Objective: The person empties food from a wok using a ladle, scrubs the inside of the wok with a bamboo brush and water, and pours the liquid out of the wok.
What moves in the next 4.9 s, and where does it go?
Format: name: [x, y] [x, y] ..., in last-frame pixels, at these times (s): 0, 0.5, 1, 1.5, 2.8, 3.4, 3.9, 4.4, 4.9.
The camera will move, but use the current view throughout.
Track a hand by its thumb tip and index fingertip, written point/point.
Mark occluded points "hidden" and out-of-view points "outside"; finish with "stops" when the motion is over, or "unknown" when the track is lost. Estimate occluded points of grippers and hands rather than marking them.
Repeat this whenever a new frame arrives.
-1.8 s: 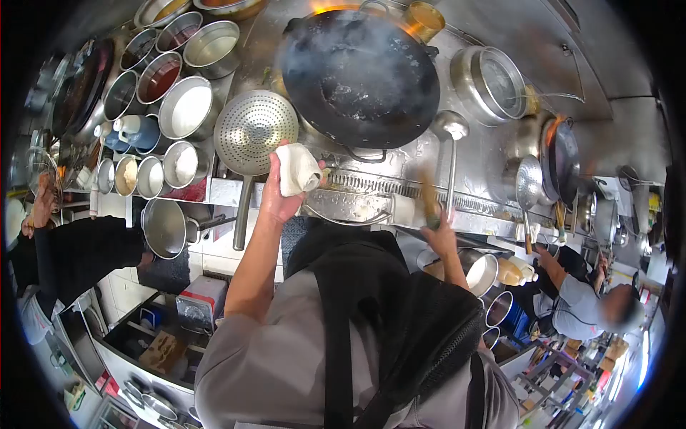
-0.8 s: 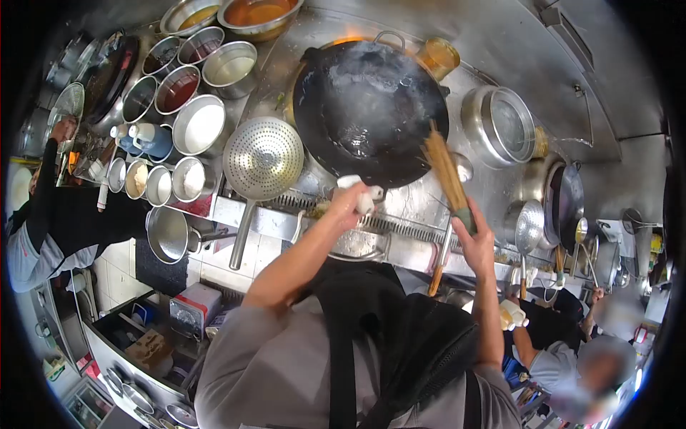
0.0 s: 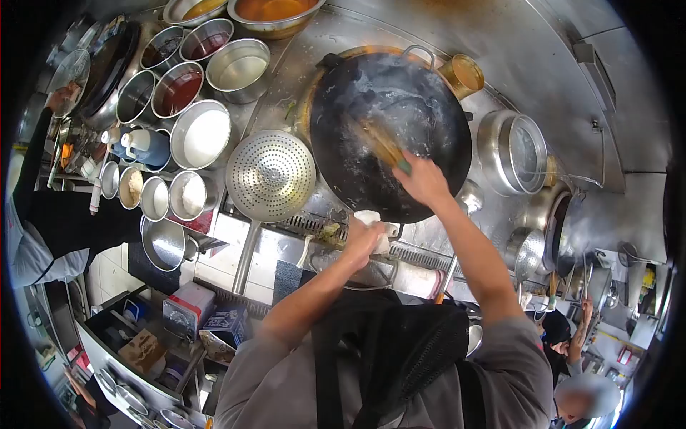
large black wok: [390, 137] [392, 137] [393, 137] [396, 142] [399, 145] [405, 145] [401, 143] [402, 144] [399, 139]
bamboo wok brush with green handle: [386, 148] [442, 162] [398, 185] [359, 143] [360, 136] [383, 137] [385, 115] [417, 148] [404, 111]
right hand: [398, 173]/[405, 151] [445, 187]/[454, 167] [415, 211]/[417, 188] [374, 167]/[373, 151] [368, 164]/[376, 143] [388, 168]/[400, 150] [386, 144]/[394, 133] [427, 177]/[432, 160] [409, 138]/[413, 121]

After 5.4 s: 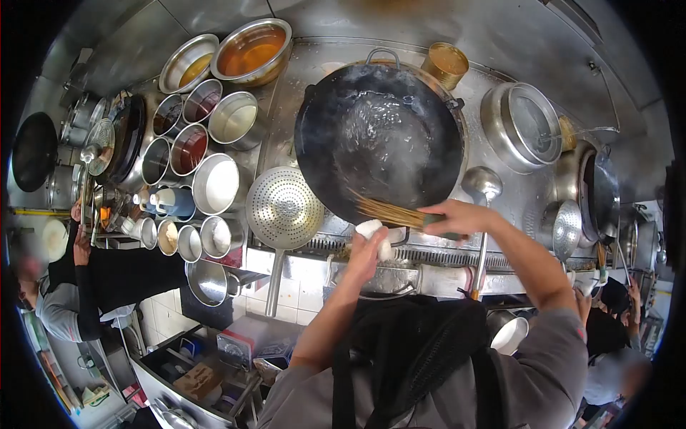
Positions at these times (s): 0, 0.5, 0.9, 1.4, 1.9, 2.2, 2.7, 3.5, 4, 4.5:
bamboo wok brush with green handle: [405, 217] [333, 115] [320, 152] [374, 195] [373, 166] [402, 117] [405, 200] [423, 136] [423, 180] [385, 189]
right hand: [426, 234]/[419, 213] [330, 122]/[331, 125] [320, 158]/[324, 156] [392, 220]/[394, 197] [387, 192]/[391, 164] [412, 144]/[419, 122] [426, 214]/[419, 194] [436, 158]/[441, 136] [441, 200]/[435, 175] [407, 211]/[402, 184]

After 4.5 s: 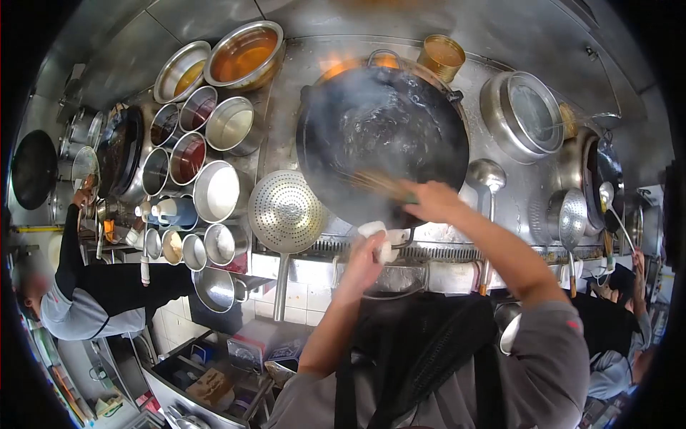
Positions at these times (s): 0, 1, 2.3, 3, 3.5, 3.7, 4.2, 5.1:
large black wok: [383, 148] [382, 147] [400, 161] [462, 160] [396, 147] [386, 149] [389, 150] [380, 146]
bamboo wok brush with green handle: [387, 188] [348, 165] [469, 233] [485, 234] [536, 182] [494, 246] [473, 266] [462, 152]
folded white cloth: [376, 239] [380, 239] [398, 254] [419, 256] [379, 236] [375, 229] [380, 234] [372, 252]
left hand: [380, 232]/[384, 227] [383, 232]/[387, 228] [405, 248]/[393, 239] [424, 256]/[403, 240] [388, 232]/[370, 221] [383, 225]/[379, 218] [386, 230]/[385, 226] [379, 244]/[359, 231]
right hand: [410, 209]/[404, 182] [367, 191]/[367, 166] [467, 262]/[468, 230] [491, 261]/[483, 219] [524, 216]/[548, 193] [483, 283]/[507, 260] [470, 295]/[485, 271] [477, 182]/[479, 153]

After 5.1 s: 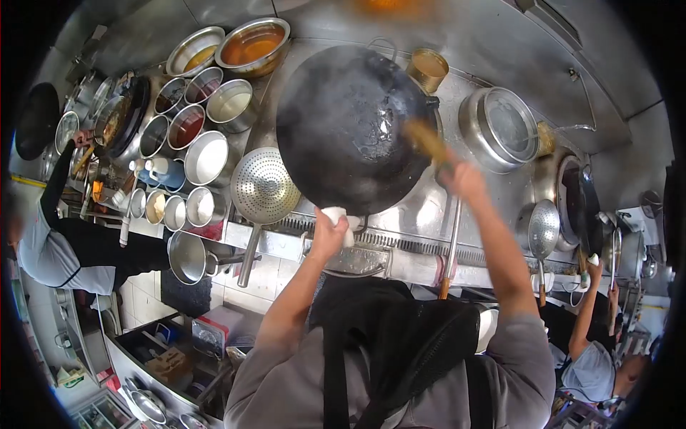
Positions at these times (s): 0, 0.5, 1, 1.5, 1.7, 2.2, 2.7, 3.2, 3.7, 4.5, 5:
bamboo wok brush with green handle: [430, 145] [324, 103] [381, 164] [336, 177] [436, 109] [374, 150] [399, 138] [335, 159] [334, 166] [431, 237] [420, 236]
folded white cloth: [338, 224] [346, 211] [339, 209] [338, 211] [340, 210] [340, 212] [337, 210] [340, 211] [340, 212] [287, 241] [286, 244]
left hand: [344, 216]/[328, 204] [348, 201]/[336, 201] [342, 197]/[338, 194] [340, 196]/[340, 199] [344, 200]/[338, 199] [344, 202]/[341, 199] [339, 199]/[337, 198] [343, 200]/[337, 198] [340, 198]/[336, 196] [282, 233]/[279, 224] [290, 250]/[275, 231]
right hand: [441, 173]/[445, 147] [330, 130]/[347, 107] [403, 163]/[403, 149] [358, 197]/[347, 171] [448, 133]/[454, 107] [394, 163]/[391, 147] [418, 155]/[413, 134] [368, 161]/[366, 141] [357, 187]/[348, 166] [424, 269]/[447, 249] [412, 261]/[428, 243]

